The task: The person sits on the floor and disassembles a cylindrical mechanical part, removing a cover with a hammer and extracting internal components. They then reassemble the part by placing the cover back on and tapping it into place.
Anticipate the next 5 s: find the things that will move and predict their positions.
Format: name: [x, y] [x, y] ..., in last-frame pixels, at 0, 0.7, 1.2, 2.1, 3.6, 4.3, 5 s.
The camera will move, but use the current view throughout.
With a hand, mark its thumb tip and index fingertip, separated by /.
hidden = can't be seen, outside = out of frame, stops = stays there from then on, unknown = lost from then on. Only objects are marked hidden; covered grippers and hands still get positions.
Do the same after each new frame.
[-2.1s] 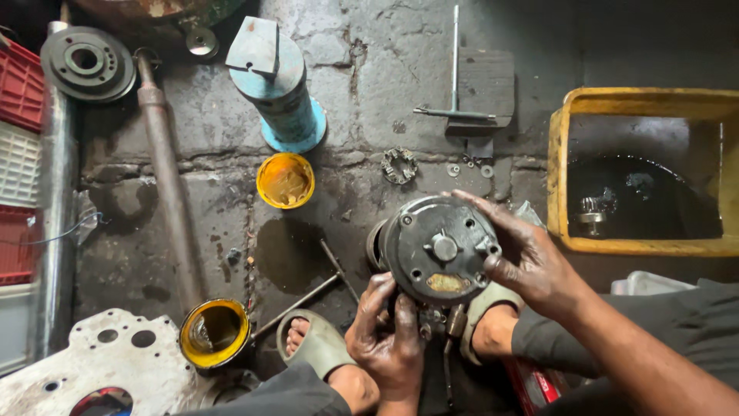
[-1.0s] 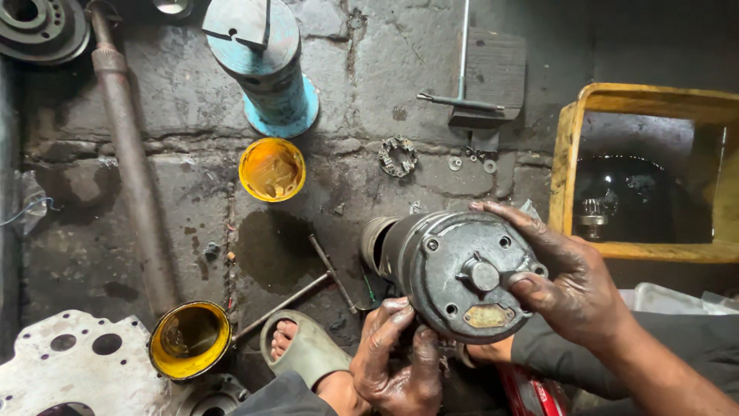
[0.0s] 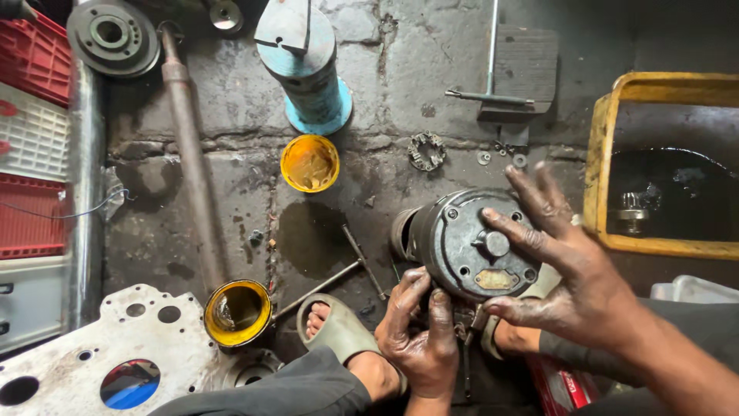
hammer with wooden handle: hidden [452, 398] hidden hidden [638, 325] [704, 328] [626, 306]
left hand: [439, 291]/[427, 276] [456, 263]/[414, 217] [452, 283]/[426, 252] [533, 308]/[464, 217] [532, 292]/[435, 204] [529, 289]/[431, 202] [530, 288]/[421, 202]
right hand: [490, 312]/[483, 218] [488, 306]/[478, 214] [511, 291]/[441, 207] [511, 242]/[496, 117] [580, 308]/[573, 237] [597, 311]/[593, 250] [617, 221]/[590, 212]

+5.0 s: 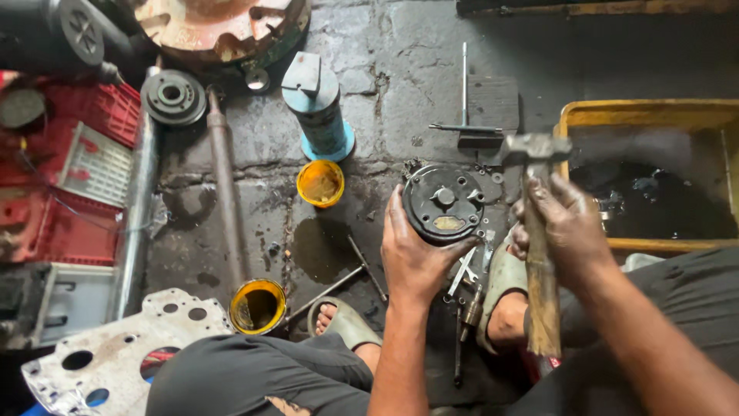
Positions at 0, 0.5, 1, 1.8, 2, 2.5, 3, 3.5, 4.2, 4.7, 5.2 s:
round dark metal motor end cover: [442, 203] [420, 200] [411, 202] [472, 216] [475, 215] [453, 200] [435, 202] [449, 195] [441, 202] [434, 214] [451, 201]
hammer with wooden handle: [539, 237] [510, 251] [526, 239] [554, 255] [536, 237] [550, 195] [524, 215] [538, 211] [522, 221] [553, 248] [526, 273]
left hand: [478, 238]/[396, 181] [452, 244]/[380, 177] [391, 134]/[370, 121] [486, 247]/[407, 216] [493, 242]/[396, 215] [475, 225]/[387, 211] [460, 227]/[374, 213] [459, 227]/[375, 216] [451, 244]/[390, 189] [465, 248]/[387, 181] [471, 246]/[417, 151]
right hand: [530, 185]/[518, 187] [499, 206]/[487, 201] [524, 181]/[514, 185] [537, 265]/[540, 211] [523, 251]/[508, 217] [512, 224]/[500, 191] [520, 237]/[510, 208] [515, 223]/[518, 204] [496, 230]/[499, 205] [529, 202]/[513, 182] [529, 228]/[509, 222]

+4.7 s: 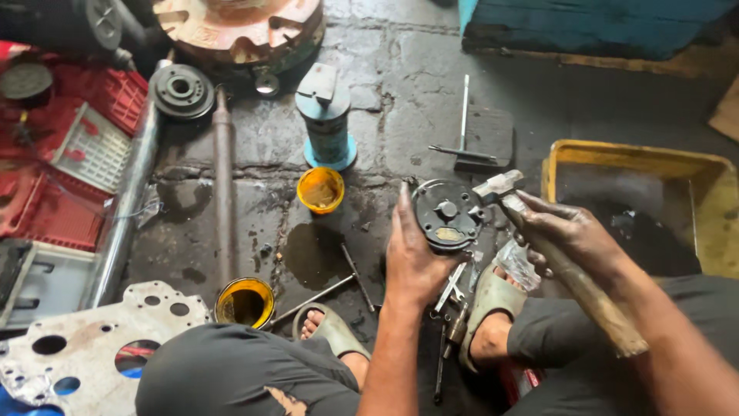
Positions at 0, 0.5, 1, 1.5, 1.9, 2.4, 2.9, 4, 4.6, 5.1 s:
round dark metal motor end cover: [446, 215] [462, 204] [449, 198] [440, 204] [434, 204] [433, 205] [437, 200] [441, 198] [457, 200] [454, 195]
hammer with wooden handle: [554, 257] [525, 282] [466, 322] [461, 327] [453, 319] [454, 346] [459, 336] [473, 327] [476, 334] [478, 339]
left hand: [473, 250]/[404, 181] [478, 250]/[434, 154] [459, 189]/[422, 137] [441, 145]/[422, 170] [438, 149]/[417, 160] [439, 139]/[414, 149] [439, 136]/[408, 148] [450, 129]/[409, 144] [462, 252]/[473, 161] [443, 228]/[470, 160]
right hand: [534, 211]/[519, 194] [530, 239]/[510, 233] [481, 255]/[460, 276] [475, 266]/[458, 290] [470, 253]/[453, 277] [453, 278]/[440, 306] [477, 267]/[456, 290] [490, 262]/[472, 281] [488, 268]/[467, 284] [481, 272]/[463, 291]

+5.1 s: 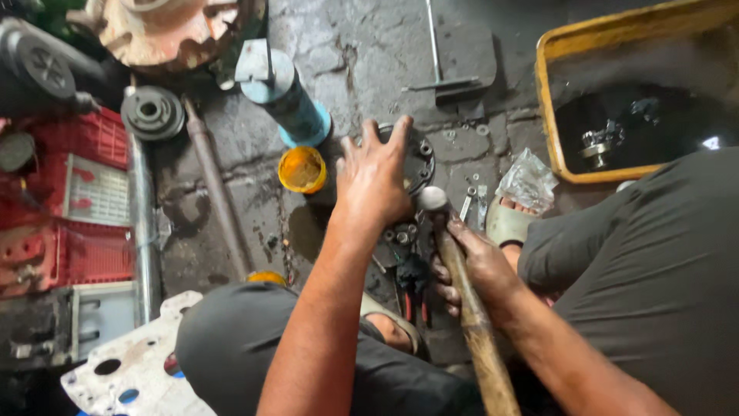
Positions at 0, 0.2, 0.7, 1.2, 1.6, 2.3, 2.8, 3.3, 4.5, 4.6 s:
round dark metal motor end cover: [398, 159] [402, 162] [401, 144] [401, 151] [294, 57] [348, 163] [321, 160] [257, 158] [61, 309] [46, 320]
hammer with wooden handle: [468, 300] [462, 290] [465, 289] [467, 289] [472, 290] [468, 308] [457, 308] [455, 332] hidden hidden
left hand: [397, 197]/[405, 114] [402, 199]/[406, 114] [400, 184]/[405, 101] [403, 195]/[406, 102] [346, 104]/[269, 25] [253, 159]/[320, 122] [222, 166]/[333, 109] [164, 203]/[239, 142] unknown
right hand: [458, 230]/[445, 254] [473, 219]/[453, 240] [463, 222]/[446, 244] [479, 213]/[461, 239] [485, 221]/[469, 242] [449, 281]/[451, 286] [447, 285]/[454, 289] [442, 305]/[453, 304] [314, 299]/[318, 296] [304, 300]/[311, 294]

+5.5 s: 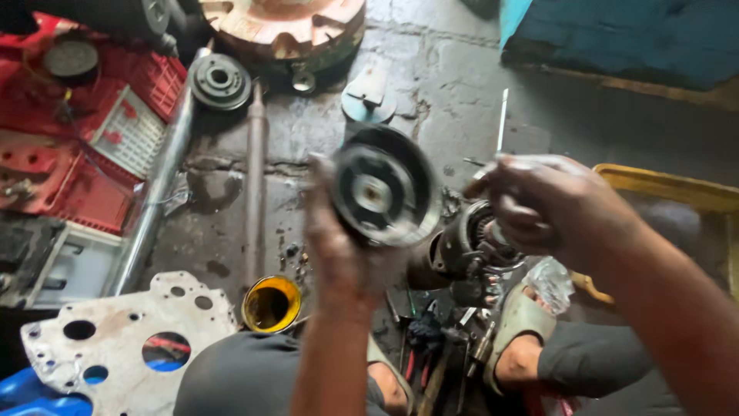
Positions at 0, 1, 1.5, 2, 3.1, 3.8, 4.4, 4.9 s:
round dark metal motor end cover: [383, 187] [496, 264] [487, 236] [496, 242] [411, 218] [407, 217] [407, 211] [504, 333]
left hand: [309, 165]/[356, 153] [475, 211]/[511, 238] [437, 199]/[493, 208] [450, 202]/[498, 210] [370, 188]/[402, 176] [370, 181]/[400, 175] [366, 180]/[396, 173] [462, 213]/[470, 260]
right hand: [495, 160]/[463, 185] [536, 281]/[491, 261] [520, 301]/[500, 246] [517, 299]/[494, 247] [506, 263]/[491, 216] [565, 248]/[494, 228] [525, 264]/[518, 241] [562, 303]/[515, 297]

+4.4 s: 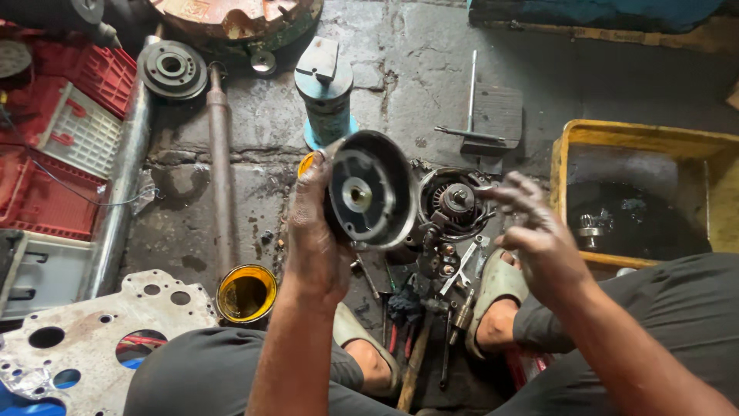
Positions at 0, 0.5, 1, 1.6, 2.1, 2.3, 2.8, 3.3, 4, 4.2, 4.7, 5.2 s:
round dark metal motor end cover: [369, 191] [475, 307] [499, 346] [447, 220] [367, 189] [378, 196] [442, 208] [447, 217] [448, 317] [458, 322] [604, 150] [528, 181]
dark cloth rag: [405, 305] [405, 305] [405, 305] [405, 305] [405, 305] [409, 307] [460, 214] [511, 239] hidden hidden hidden [383, 319]
left hand: [321, 162]/[357, 152] [425, 189]/[443, 236] [445, 190]/[466, 235] [358, 171]/[418, 172] [291, 180]/[335, 147] [299, 177]/[335, 137] [429, 198]/[431, 154] [386, 185]/[416, 157] [442, 240]/[449, 215] [410, 214]/[403, 197] [456, 239]/[430, 222] [446, 232]/[426, 229]
right hand: [504, 237]/[496, 214] [536, 274]/[484, 271] [565, 303]/[494, 301] [638, 195]/[608, 170] [403, 325]/[403, 316] [401, 332]/[403, 328] [481, 246]/[461, 228] [523, 266]/[509, 253] [489, 272]/[424, 297] [508, 275]/[422, 302] [622, 161]/[579, 154] [579, 155]/[535, 148]

